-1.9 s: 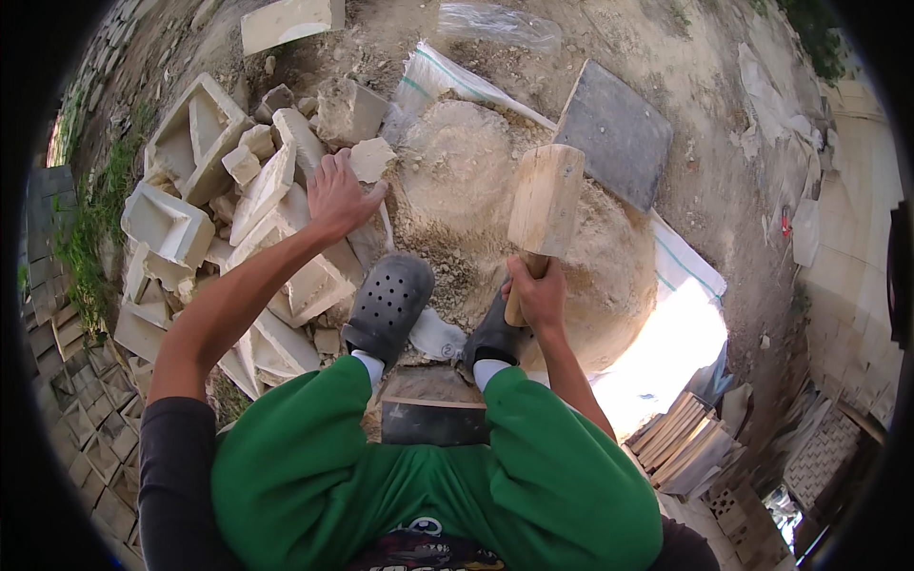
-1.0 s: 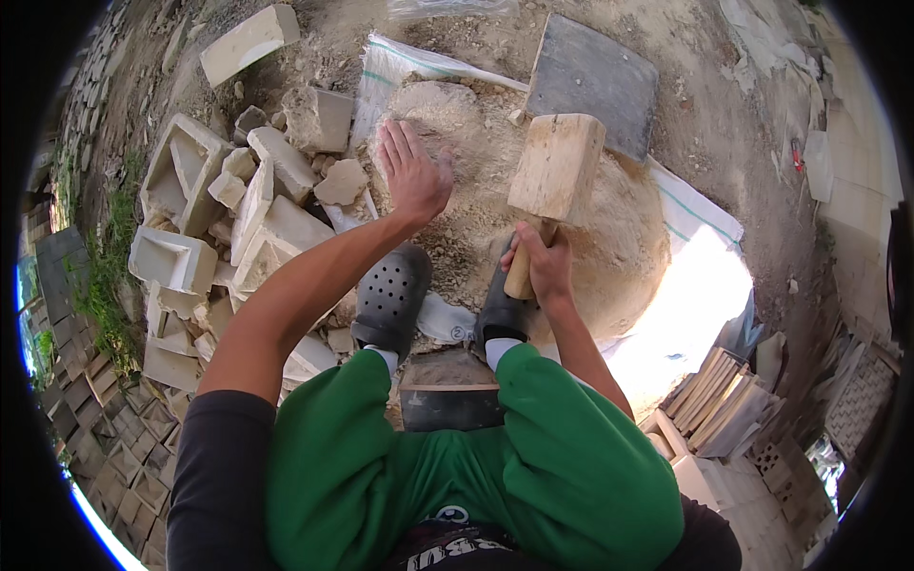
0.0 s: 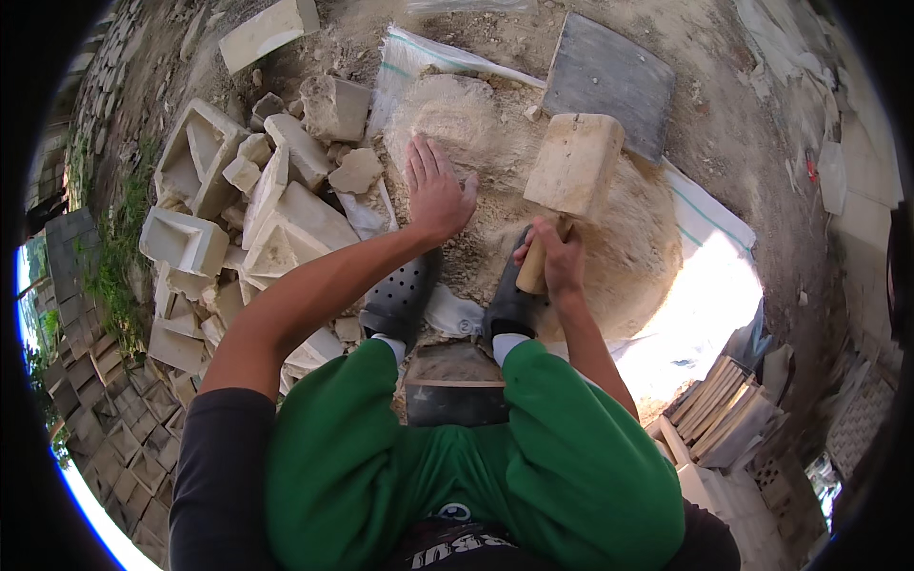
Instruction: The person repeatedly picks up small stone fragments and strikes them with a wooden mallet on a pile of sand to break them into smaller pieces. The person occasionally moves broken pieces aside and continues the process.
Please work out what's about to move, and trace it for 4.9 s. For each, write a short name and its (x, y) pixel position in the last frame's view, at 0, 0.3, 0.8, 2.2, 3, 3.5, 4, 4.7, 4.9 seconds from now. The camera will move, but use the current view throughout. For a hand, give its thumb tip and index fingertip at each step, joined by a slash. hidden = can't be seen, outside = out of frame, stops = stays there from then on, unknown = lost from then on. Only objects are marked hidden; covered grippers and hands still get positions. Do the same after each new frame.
wooden mallet: (568, 183) (567, 181) (565, 177) (539, 171) (485, 156) (512, 145) (513, 140) (485, 138) (517, 122)
flat pale stone fragment: (356, 171) (356, 171) (348, 163) (429, 136) (429, 141) (436, 140) (433, 143) (430, 149) (428, 149)
left hand: (479, 179)/(437, 141) (519, 215)/(513, 164) (376, 177)/(369, 141) (438, 167)/(421, 113) (426, 149)/(413, 135) stops
right hand: (537, 218)/(531, 233) (534, 218)/(530, 229) (536, 220)/(532, 232) (518, 221)/(526, 227) (480, 211)/(491, 204) (490, 200)/(497, 197) (486, 196)/(492, 197) (484, 194)/(494, 195) (484, 184)/(492, 187)

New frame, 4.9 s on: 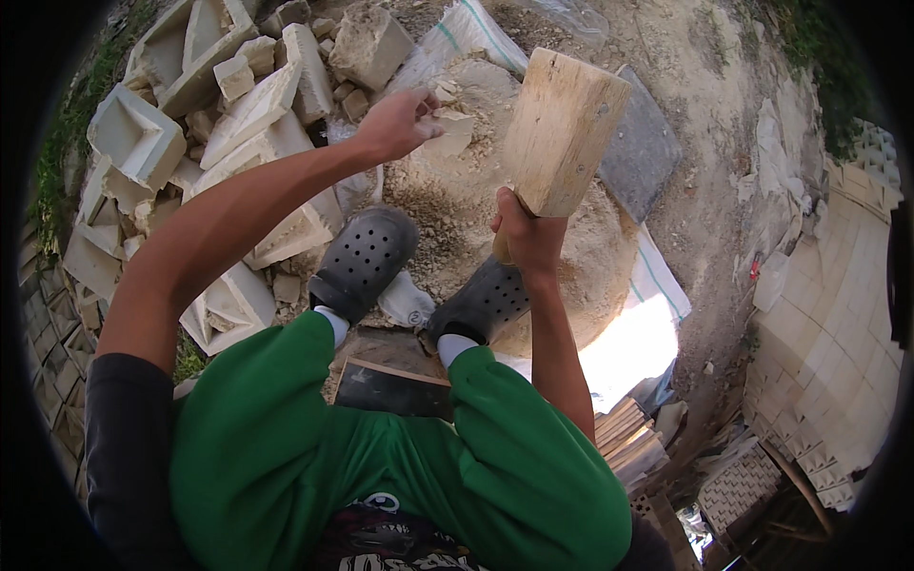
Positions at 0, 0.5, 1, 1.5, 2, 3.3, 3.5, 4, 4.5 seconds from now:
wooden mallet: (557, 148) (538, 172) (536, 169) (513, 163) (511, 153) (512, 164) (574, 201) (584, 197) (565, 181)
flat pale stone fragment: (450, 131) (450, 131) (490, 128) (467, 135) (473, 118) (459, 133) (450, 135) (450, 135) (461, 126)
left hand: (445, 133)/(434, 110) (450, 110)/(455, 81) (489, 121)/(498, 112) (466, 149)/(483, 110) (473, 117)/(479, 92) (472, 114)/(476, 100) (525, 119)/(533, 109) (556, 149)/(565, 141) (482, 131)/(493, 99)
right hand: (501, 193)/(504, 196) (501, 218)/(503, 225) (503, 215)/(505, 220) (485, 205)/(490, 203) (478, 200)/(478, 206) (481, 212)/(484, 218) (515, 225)/(513, 228) (532, 218)/(525, 223) (520, 218)/(524, 221)

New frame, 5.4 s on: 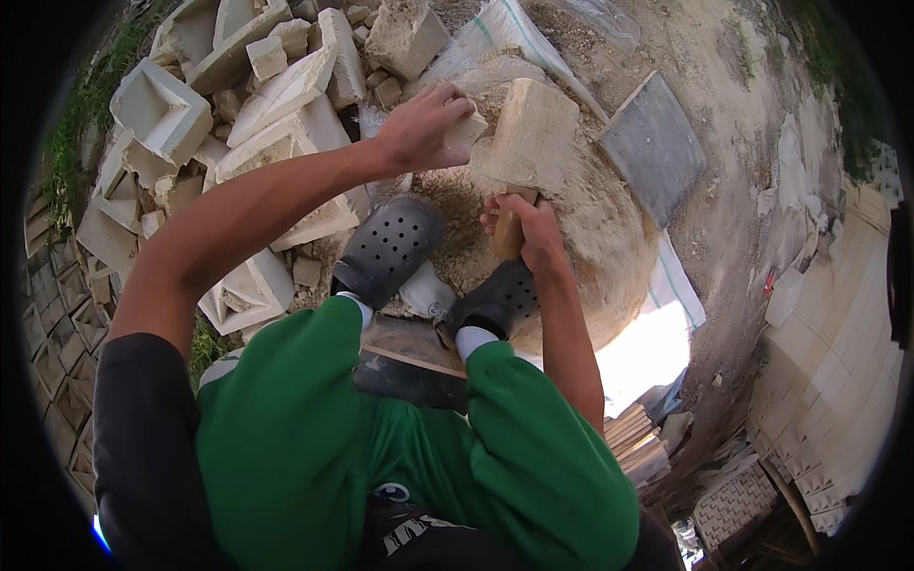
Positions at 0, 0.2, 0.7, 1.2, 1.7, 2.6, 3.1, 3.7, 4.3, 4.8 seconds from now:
wooden mallet: (530, 148) (540, 144) (541, 146) (543, 146) (529, 149) (563, 162) (593, 151) (527, 150) (522, 153) (539, 142)
flat pale stone fragment: (464, 133) (468, 121) (461, 123) (461, 122) (461, 125) (488, 101) (466, 126) stops
left hand: (458, 151)/(470, 111) (463, 147)/(475, 109) (453, 147)/(473, 110) (454, 147)/(473, 112) (454, 148)/(473, 111) (496, 114)/(499, 94) (454, 144)/(472, 102) (456, 143)/(473, 103) (456, 144)/(472, 104) (457, 144)/(465, 103)
right hand: (502, 191)/(502, 196) (508, 189)/(515, 198) (513, 193)/(517, 203) (516, 196)/(522, 206) (508, 198)/(515, 204) (520, 202)/(522, 207) (528, 181)/(537, 183) (498, 195)/(506, 202) (494, 202)/(508, 209) (509, 195)/(522, 203)

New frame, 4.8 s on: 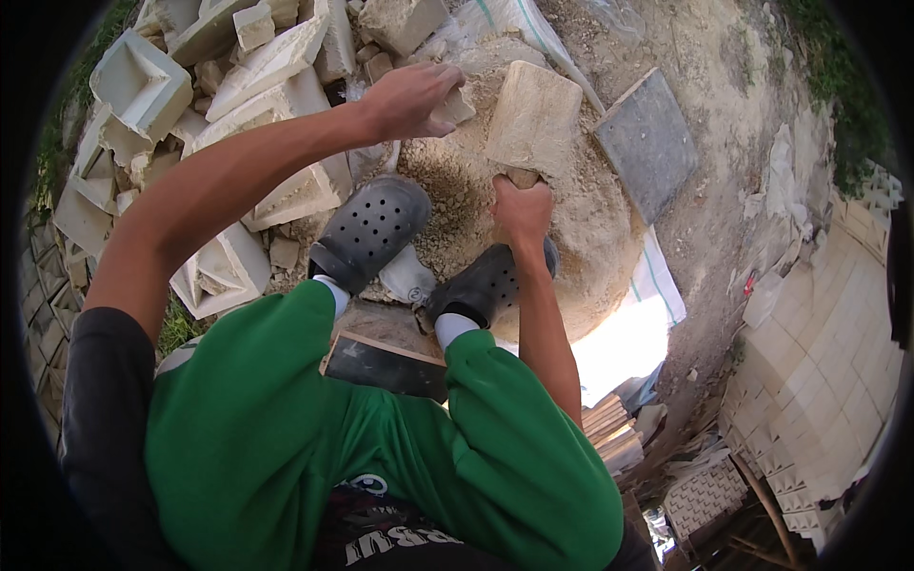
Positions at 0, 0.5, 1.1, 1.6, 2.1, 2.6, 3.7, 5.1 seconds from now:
wooden mallet: (533, 128) (514, 130) (531, 122) (530, 125) (526, 135) (578, 158) (589, 167) (616, 195)
flat pale stone fragment: (454, 106) (455, 101) (445, 106) (445, 104) (444, 103) (499, 113) (453, 79) (462, 92)
left hand: (449, 125)/(460, 82) (445, 127)/(454, 87) (428, 125)/(451, 91) (429, 127)/(451, 90) (424, 123)/(453, 84) (477, 129)/(501, 94) (447, 106)/(452, 66) (530, 173)/(528, 116)
right hand: (498, 180)/(510, 188) (488, 182)/(503, 191) (498, 171)/(511, 178) (493, 173)/(499, 186) (492, 183)/(500, 192) (530, 186)/(533, 189) (540, 187)/(536, 192) (565, 203)/(558, 205)

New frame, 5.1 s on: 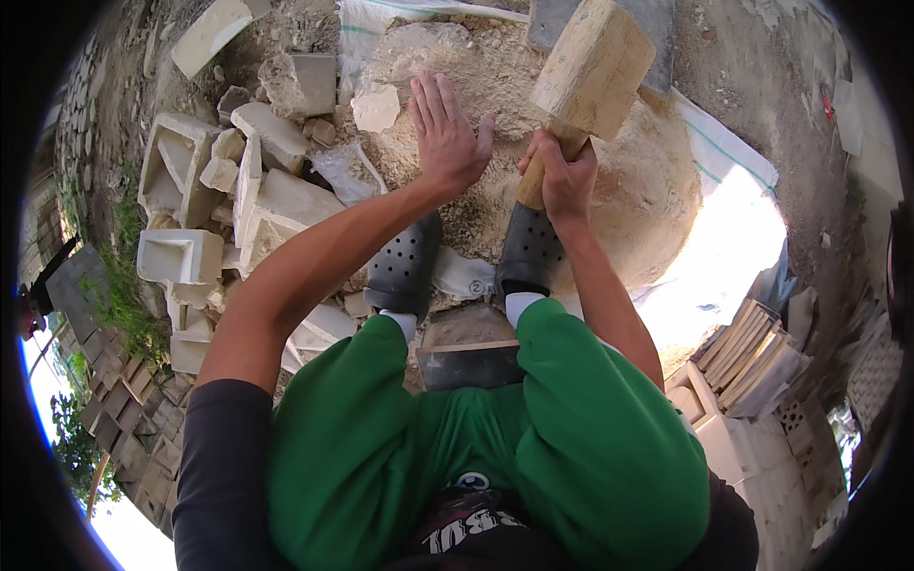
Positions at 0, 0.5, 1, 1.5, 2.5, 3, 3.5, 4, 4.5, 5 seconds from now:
wooden mallet: (587, 86) (577, 83) (570, 77) (538, 78) (467, 88) (473, 97) (515, 39) (506, 31) (483, 46) (462, 66)
flat pale stone fragment: (376, 108) (376, 108) (376, 108) (406, 99) (404, 103) (410, 100) (402, 99) (395, 115) (395, 114) (390, 104)
left hand: (502, 121)/(458, 76) (497, 149)/(466, 101) (400, 132)/(376, 76) (424, 122)/(402, 71) (399, 104)/(394, 108) (409, 101)/(396, 99) (405, 101)/(387, 85) (404, 105)/(394, 90) stops
right hand: (540, 129)/(538, 134) (536, 128)/(533, 135) (533, 131)/(532, 133) (505, 150)/(529, 121) (465, 153)/(489, 137) (472, 161)/(487, 158) (463, 135)/(475, 136) (464, 126)/(474, 126) (468, 129)/(476, 132) (465, 139)/(479, 133)

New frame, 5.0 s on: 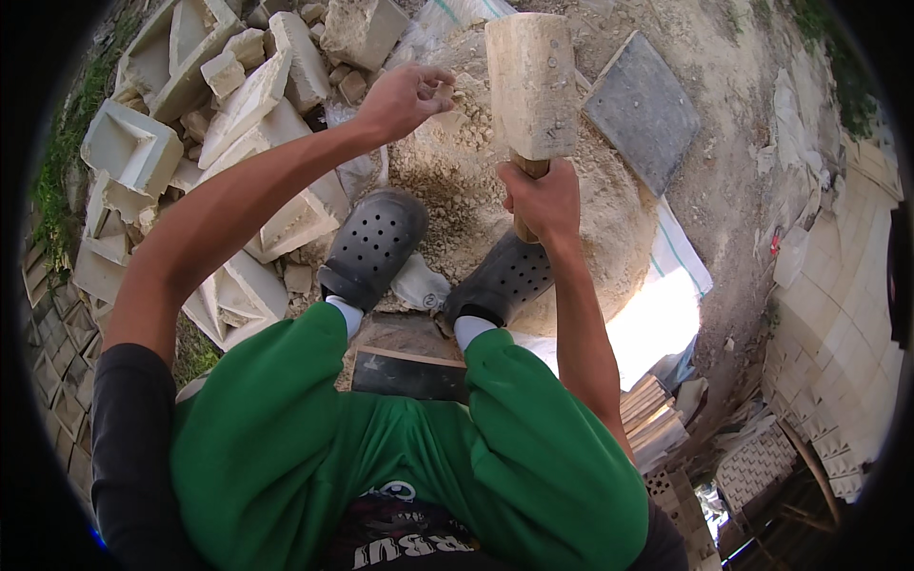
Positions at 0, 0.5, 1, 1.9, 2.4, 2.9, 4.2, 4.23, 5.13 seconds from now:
wooden mallet: (531, 103) (518, 104) (509, 119) (546, 141) (548, 142) (540, 108) (537, 117) (545, 116) (520, 108)
left hand: (452, 107)/(449, 84) (452, 105)/(444, 76) (451, 105)/(445, 80) (475, 108)/(479, 87) (485, 107)/(491, 91) (463, 97)/(461, 85) (458, 86)/(453, 78) (453, 82)/(450, 74) (445, 87)/(440, 75)
right hand: (501, 168)/(508, 166) (495, 172)/(501, 177) (489, 179)/(496, 184) (514, 194)/(515, 205) (515, 194)/(515, 203) (495, 169)/(503, 173) (501, 181)/(506, 182) (501, 180)/(506, 181) (493, 176)/(503, 175)

